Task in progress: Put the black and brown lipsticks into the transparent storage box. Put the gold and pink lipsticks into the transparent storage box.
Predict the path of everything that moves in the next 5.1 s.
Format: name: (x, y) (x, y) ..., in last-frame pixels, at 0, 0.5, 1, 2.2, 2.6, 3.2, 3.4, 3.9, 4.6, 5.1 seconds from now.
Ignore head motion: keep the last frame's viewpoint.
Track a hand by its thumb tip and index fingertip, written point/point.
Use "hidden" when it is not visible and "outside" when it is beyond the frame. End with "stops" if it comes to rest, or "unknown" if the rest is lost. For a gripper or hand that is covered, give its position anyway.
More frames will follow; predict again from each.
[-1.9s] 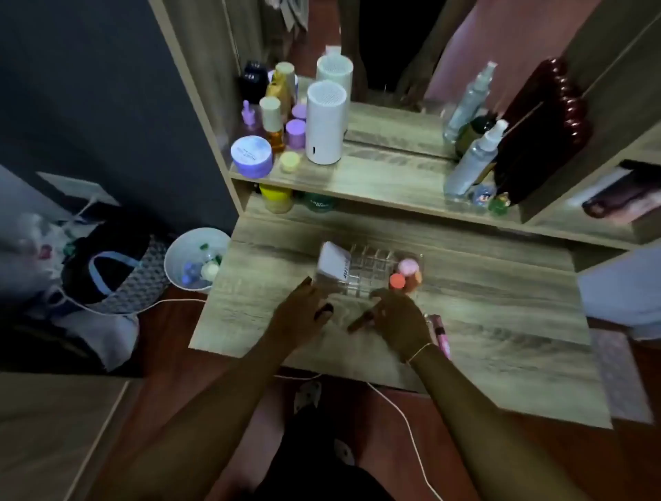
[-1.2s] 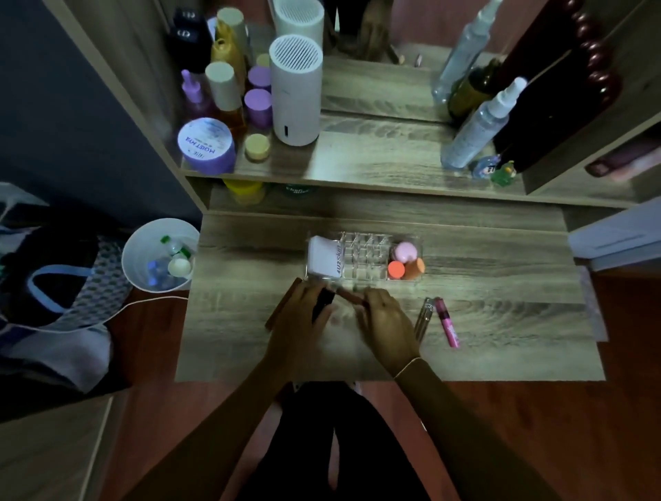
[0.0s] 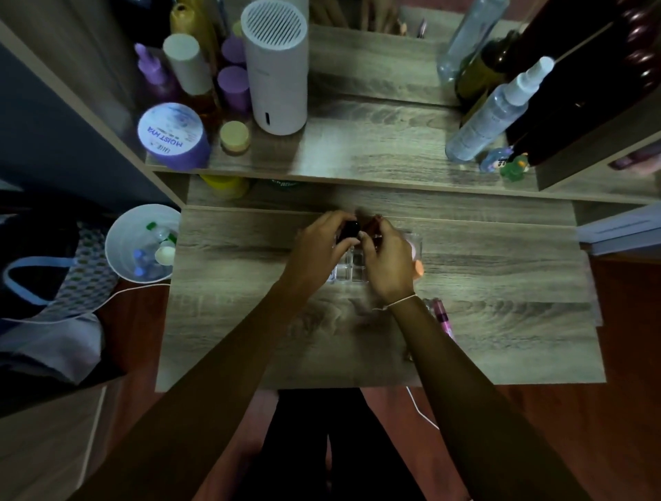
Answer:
brown lipstick: (373, 227) (379, 214) (372, 224) (366, 240) (362, 233) stops
brown lipstick: (280, 296) (280, 296) (280, 296) (280, 296) (280, 296) (324, 313) (358, 318) (382, 253) (387, 230) (383, 233)
gold lipstick: (409, 354) (409, 354) (409, 354) (409, 354) (409, 354) (409, 354) (409, 354) (437, 340) (436, 336) (426, 333)
left hand: (355, 240)/(352, 219) (354, 241)/(357, 222) (344, 242)/(343, 226) (278, 275)/(274, 256) (278, 295)/(270, 275) (326, 324)/(324, 310) (362, 322)/(357, 309) (387, 261)/(380, 241) (388, 238)/(389, 221) (383, 242)/(382, 225)
right hand: (364, 233)/(367, 225) (368, 222)/(374, 211) (369, 239)/(386, 204) (356, 240)/(359, 232) (365, 248)/(370, 223) (387, 321)/(396, 299) (417, 324)/(432, 303) (409, 321)/(426, 315) (407, 322)/(422, 318) (402, 318)/(417, 321)

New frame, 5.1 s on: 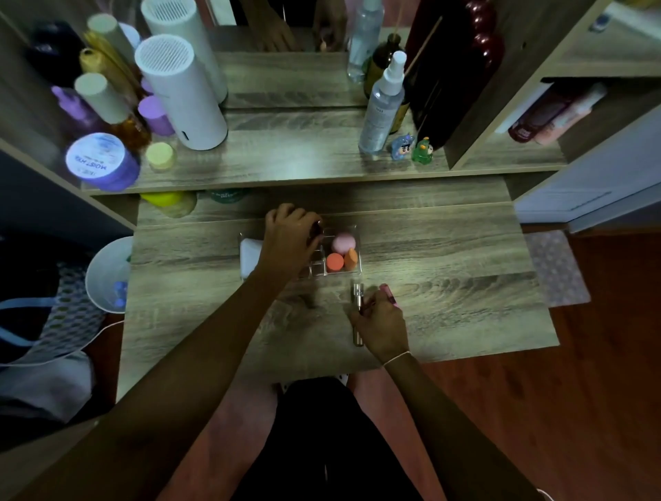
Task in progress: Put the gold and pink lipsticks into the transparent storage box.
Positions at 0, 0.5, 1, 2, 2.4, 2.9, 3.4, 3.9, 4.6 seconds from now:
gold lipstick: (357, 312) (350, 307) (305, 250) (288, 245) stops
pink lipstick: (388, 295) (388, 295) (388, 295) (388, 295) (388, 295) (392, 306) (385, 301) (329, 256) (303, 253)
left hand: (318, 236)/(315, 220) (318, 232)/(316, 212) (258, 273)/(248, 249) (283, 322)/(272, 286) (293, 330)/(288, 293) (333, 335)/(326, 303) (334, 332)/(325, 298) (298, 317)/(283, 278) (290, 317)/(275, 281)
right hand: (348, 305)/(363, 306) (339, 302)/(355, 299) (296, 262)/(306, 253) (285, 257)/(292, 246) (302, 267)/(312, 258) (384, 313)/(403, 295) (381, 306)/(387, 302) (315, 264)/(325, 252) (303, 264)/(304, 249)

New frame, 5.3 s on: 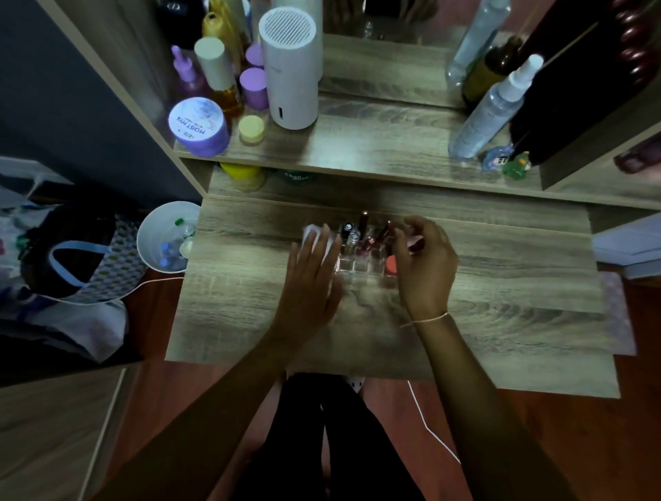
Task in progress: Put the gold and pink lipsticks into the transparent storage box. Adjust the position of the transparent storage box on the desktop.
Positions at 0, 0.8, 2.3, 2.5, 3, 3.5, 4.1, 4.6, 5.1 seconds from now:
transparent storage box: (364, 255) (364, 255) (364, 255) (364, 255) (364, 255) (363, 253) (363, 252) (364, 252) (392, 255)
left hand: (340, 274)/(335, 239) (375, 246)/(369, 213) (338, 258)/(322, 219) (323, 258)/(296, 223) (338, 281)/(301, 236) (337, 274)/(296, 237) (332, 269)/(298, 232) (332, 268)/(304, 231) (362, 272)/(333, 236)
right hand: (400, 232)/(404, 221) (387, 231)/(391, 220) (404, 254)/(420, 220) (423, 270)/(454, 245) (386, 291)/(429, 257) (388, 277)/(421, 256) (392, 276)/(424, 256) (396, 277)/(424, 256) (423, 282)/(452, 262)

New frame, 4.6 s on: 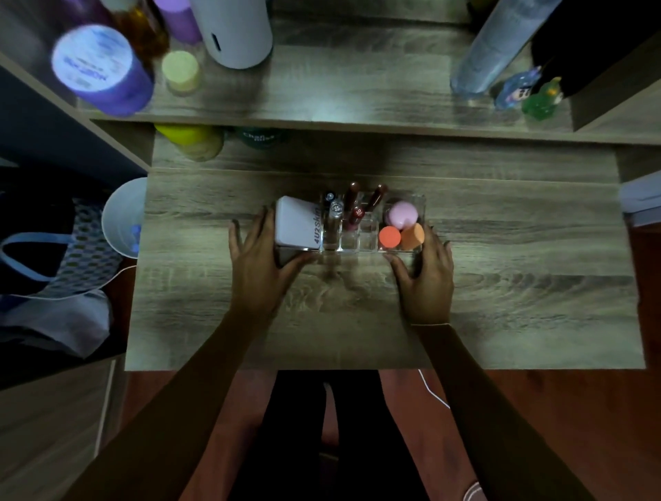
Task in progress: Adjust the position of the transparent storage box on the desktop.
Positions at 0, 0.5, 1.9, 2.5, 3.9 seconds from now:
transparent storage box: (350, 225) (422, 226) outside outside outside
left hand: (313, 248)/(274, 205) (348, 250)/(311, 208) (493, 249)/(468, 209) (498, 238)/(478, 203) (495, 238)/(473, 208)
right hand: (390, 252)/(422, 225) (422, 255)/(456, 230) (562, 261)/(596, 248) (574, 245)/(611, 229) (571, 242)/(615, 223)

